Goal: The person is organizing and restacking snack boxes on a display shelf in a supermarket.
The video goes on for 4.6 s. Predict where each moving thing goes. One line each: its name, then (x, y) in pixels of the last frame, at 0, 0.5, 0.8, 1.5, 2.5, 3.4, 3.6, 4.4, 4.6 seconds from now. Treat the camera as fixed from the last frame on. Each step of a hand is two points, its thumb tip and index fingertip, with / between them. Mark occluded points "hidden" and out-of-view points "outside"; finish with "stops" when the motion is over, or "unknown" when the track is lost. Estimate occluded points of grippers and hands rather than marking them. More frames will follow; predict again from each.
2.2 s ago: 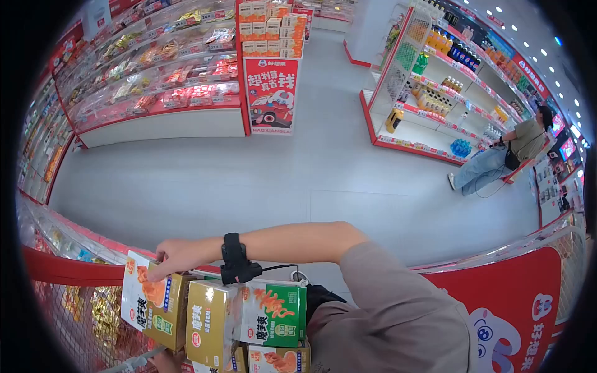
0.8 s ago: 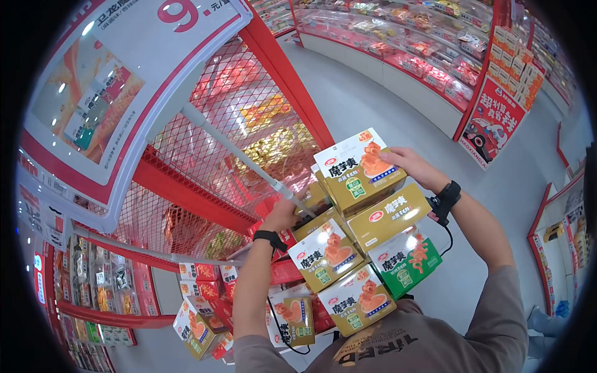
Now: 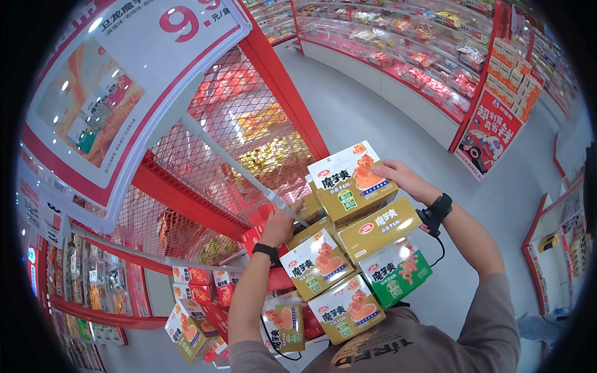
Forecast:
gold and white konjac snack box: (353, 182) (352, 182) (353, 180) (249, 163) (284, 202) stops
gold and white konjac snack box: (317, 264) (317, 264) (317, 264) (317, 264) (317, 264) (317, 263) (318, 262) (302, 234) (301, 235)
left hand: (293, 226)/(300, 200) (292, 228)/(298, 200) (271, 216)/(278, 198) (256, 191)/(241, 167) (283, 223)/(269, 198) (305, 271)/(297, 255) (304, 268)/(298, 254) (298, 255)/(281, 226) (295, 255)/(276, 225)
right hand: (374, 167)/(371, 172) (371, 166)/(369, 172) (371, 162)/(372, 167) (294, 164)/(275, 121) (365, 195)/(378, 192) (363, 202)/(377, 191) stops

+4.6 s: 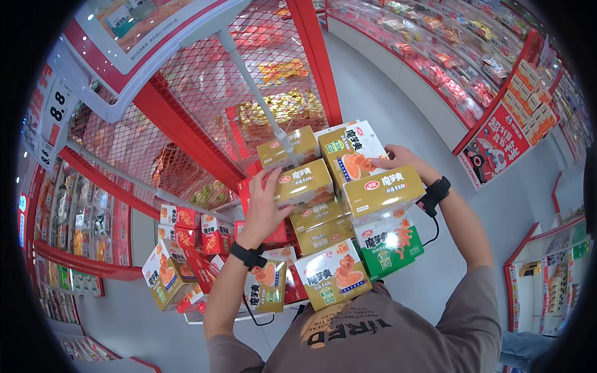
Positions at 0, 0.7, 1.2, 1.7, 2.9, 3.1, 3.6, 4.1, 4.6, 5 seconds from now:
gold and white konjac snack box: (302, 185) (300, 176) (297, 172) stops
gold and white konjac snack box: (354, 154) (354, 154) (354, 154) (353, 152) (362, 127) (327, 218) (280, 224) (306, 202) stops
left hand: (291, 207)/(278, 171) (286, 199)/(270, 166) (287, 196)/(273, 168) (305, 222)/(299, 206) (304, 227)/(228, 143) (301, 247)/(260, 188) (267, 253)/(245, 221) (296, 229)/(278, 199) (301, 238)/(284, 230) (315, 272)/(300, 252)
right hand: (371, 162)/(382, 160) (370, 163)/(379, 160) (371, 161)/(371, 161) (373, 161)/(379, 159) (392, 159)/(390, 91) (364, 213)/(336, 177) (404, 223)/(380, 171) (402, 210)/(382, 172) stops

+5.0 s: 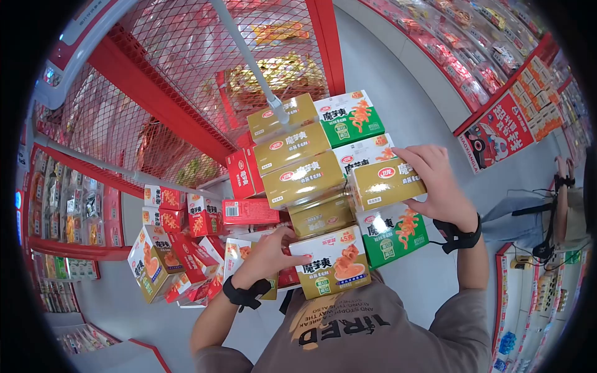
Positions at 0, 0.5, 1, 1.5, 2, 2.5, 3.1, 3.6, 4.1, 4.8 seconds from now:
gold and white konjac snack box: (330, 261) (335, 292) (324, 266) (322, 266) (322, 266) (322, 266) (321, 269) (323, 277) (326, 282) (328, 283)
left hand: (311, 261)/(295, 237) (304, 317)/(306, 279) (296, 287)/(289, 248) (309, 221)/(310, 221) (311, 221)/(304, 210) (297, 238)/(290, 214) (293, 241)/(282, 222) (294, 242)/(283, 218) (289, 243)/(286, 216) (309, 244)/(288, 219)
right hand: (410, 199)/(397, 152) (410, 194)/(392, 151) (410, 195)/(394, 150) (410, 197)/(397, 153) (409, 198)/(397, 154) (410, 198)/(397, 152) (349, 280)/(326, 246) (355, 283)/(332, 256) (356, 280)/(335, 258) (354, 293)/(334, 262)

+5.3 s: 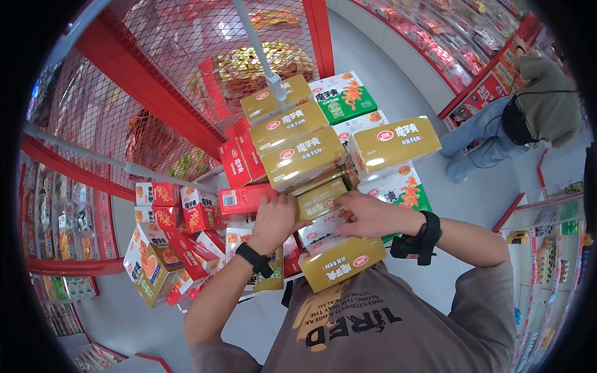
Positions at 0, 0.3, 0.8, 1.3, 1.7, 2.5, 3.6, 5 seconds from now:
gold and white konjac snack box: (342, 261) (342, 261) (342, 261) (339, 252) (338, 252) hidden (336, 273) (335, 258)
gold and white konjac snack box: (323, 200) (318, 201) (316, 202) (310, 210) (299, 211) (300, 241) (315, 235) (315, 205)
left hand: (308, 225)/(288, 205) (309, 223)/(289, 204) (306, 224)/(286, 202) (296, 238)/(268, 215) (284, 247)/(250, 214) (250, 317)/(206, 266) (275, 277)/(257, 216) (291, 238)/(284, 199)
right hand: (336, 232)/(338, 210) (327, 229)/(332, 214) (333, 216)/(333, 217) (355, 232)/(352, 222) (363, 226)/(365, 211) (353, 262)/(360, 209) (366, 222)/(348, 187) (369, 254)/(347, 241)

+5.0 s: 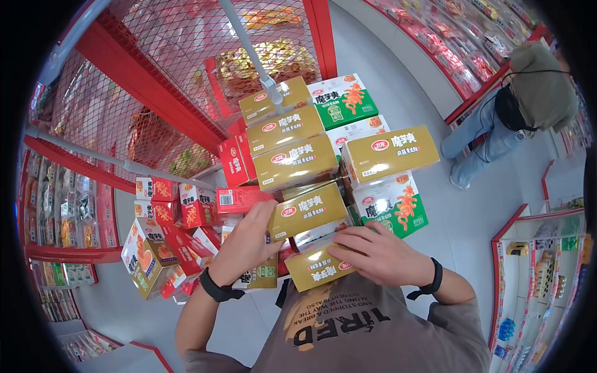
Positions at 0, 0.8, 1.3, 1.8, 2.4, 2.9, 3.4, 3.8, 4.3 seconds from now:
gold and white konjac snack box: (307, 211) (313, 200) stops
left hand: (282, 242)/(277, 203) (290, 211)/(290, 214) (289, 212)/(294, 210) (302, 205)/(302, 205) (290, 234)/(283, 234) (140, 144)/(112, 53) (136, 123)/(116, 51) (108, 95)/(100, 38) (105, 85)/(101, 30)

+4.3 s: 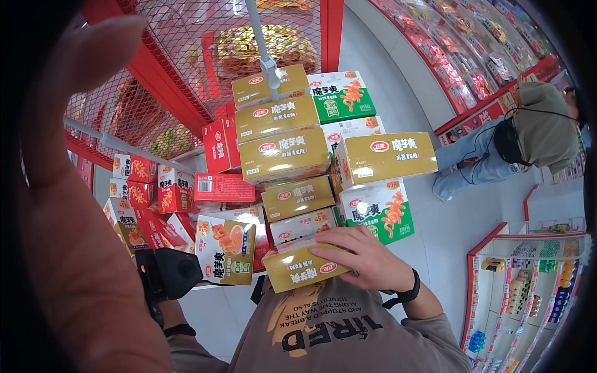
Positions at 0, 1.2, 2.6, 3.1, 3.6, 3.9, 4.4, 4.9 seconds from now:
gold and white konjac snack box: (305, 264) hidden (305, 264) (306, 264) (306, 264) (306, 265) (316, 264) (316, 271)

